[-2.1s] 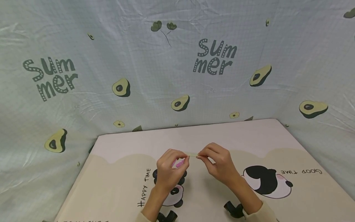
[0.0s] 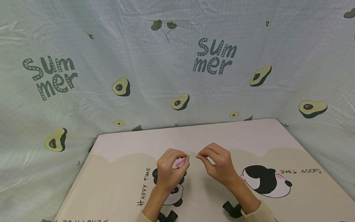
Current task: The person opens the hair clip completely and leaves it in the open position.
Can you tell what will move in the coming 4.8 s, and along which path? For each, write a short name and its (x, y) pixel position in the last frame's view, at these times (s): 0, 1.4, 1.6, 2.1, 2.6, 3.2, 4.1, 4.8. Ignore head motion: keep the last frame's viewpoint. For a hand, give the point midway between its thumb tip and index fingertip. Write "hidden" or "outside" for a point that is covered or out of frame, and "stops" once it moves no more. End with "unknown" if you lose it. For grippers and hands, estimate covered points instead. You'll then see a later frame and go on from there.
light green snap hair clip: (193, 156) (193, 156) (193, 156) (193, 156) (193, 155) (192, 153) (193, 152) (204, 148)
left hand: (185, 156) (185, 156) (185, 157) (186, 157) (186, 157) (184, 156) (186, 155) (196, 151)

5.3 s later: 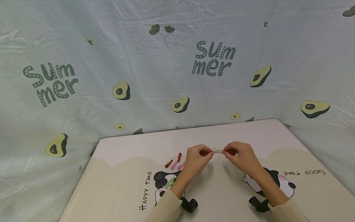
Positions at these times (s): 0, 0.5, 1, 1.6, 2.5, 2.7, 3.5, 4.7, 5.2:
light green snap hair clip: (218, 150) (221, 158) (219, 158) (220, 158) hidden hidden (220, 158) (220, 158) hidden
pink snap hair clip: (181, 166) (181, 166) (181, 166) (181, 166) (181, 166) (181, 166) (181, 165) (185, 164) (189, 158)
left hand: (211, 153) (212, 159) (211, 158) (211, 158) (183, 155) (177, 160) (175, 168) (179, 166) (183, 160)
right hand: (221, 153) (223, 159) (223, 159) (223, 158) (202, 157) (194, 159) (185, 162) (188, 163) (193, 158)

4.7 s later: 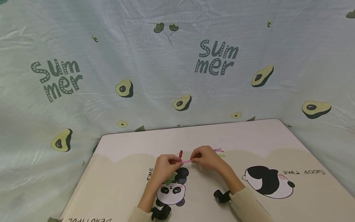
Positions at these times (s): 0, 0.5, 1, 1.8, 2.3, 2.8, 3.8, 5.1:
pink snap hair clip: (186, 162) (191, 156) (193, 157) stops
left hand: (180, 163) (184, 158) stops
right hand: (189, 160) (194, 156) (198, 158) stops

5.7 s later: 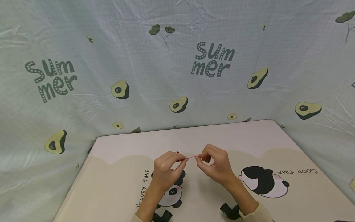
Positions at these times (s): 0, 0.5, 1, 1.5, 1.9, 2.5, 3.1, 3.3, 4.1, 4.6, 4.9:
pink snap hair clip: (191, 157) (191, 157) (192, 157) (193, 157) (193, 157) (193, 155) (193, 155) (193, 154) (195, 154) (208, 155) (216, 158)
left hand: (184, 159) (184, 160) (185, 160) (185, 160) (186, 160) (186, 159) (186, 157) (186, 157) (188, 158) (202, 157) (210, 159)

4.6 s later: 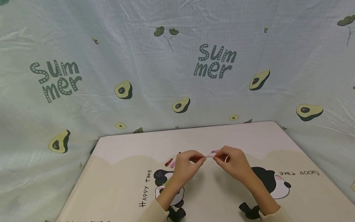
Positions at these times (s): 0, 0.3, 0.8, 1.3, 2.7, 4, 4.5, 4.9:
pink snap hair clip: (209, 157) (218, 160) (220, 163) (220, 164) hidden (220, 164) stops
left hand: (203, 159) (211, 161) (212, 163) (213, 164) (178, 166) (168, 167) (168, 168) (171, 167)
right hand: (213, 159) (221, 162) (223, 165) (224, 166) (196, 159) (174, 160) (175, 160) (179, 160)

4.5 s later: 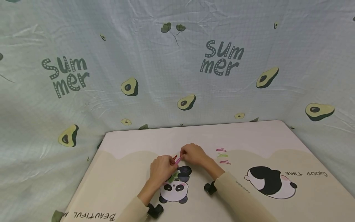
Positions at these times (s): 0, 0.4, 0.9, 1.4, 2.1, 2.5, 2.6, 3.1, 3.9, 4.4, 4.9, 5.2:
pink snap hair clip: (178, 161) (181, 160) (190, 159) (198, 159) (201, 155) (201, 153) (201, 154) (202, 156) (201, 157) stops
left hand: (173, 165) (176, 164) (183, 161) (192, 162) (195, 156) (194, 155) (193, 155) (195, 157) (194, 159) stops
right hand: (179, 157) (184, 157) (193, 157) (202, 158) (205, 153) (204, 153) (204, 154) (206, 156) (205, 158) stops

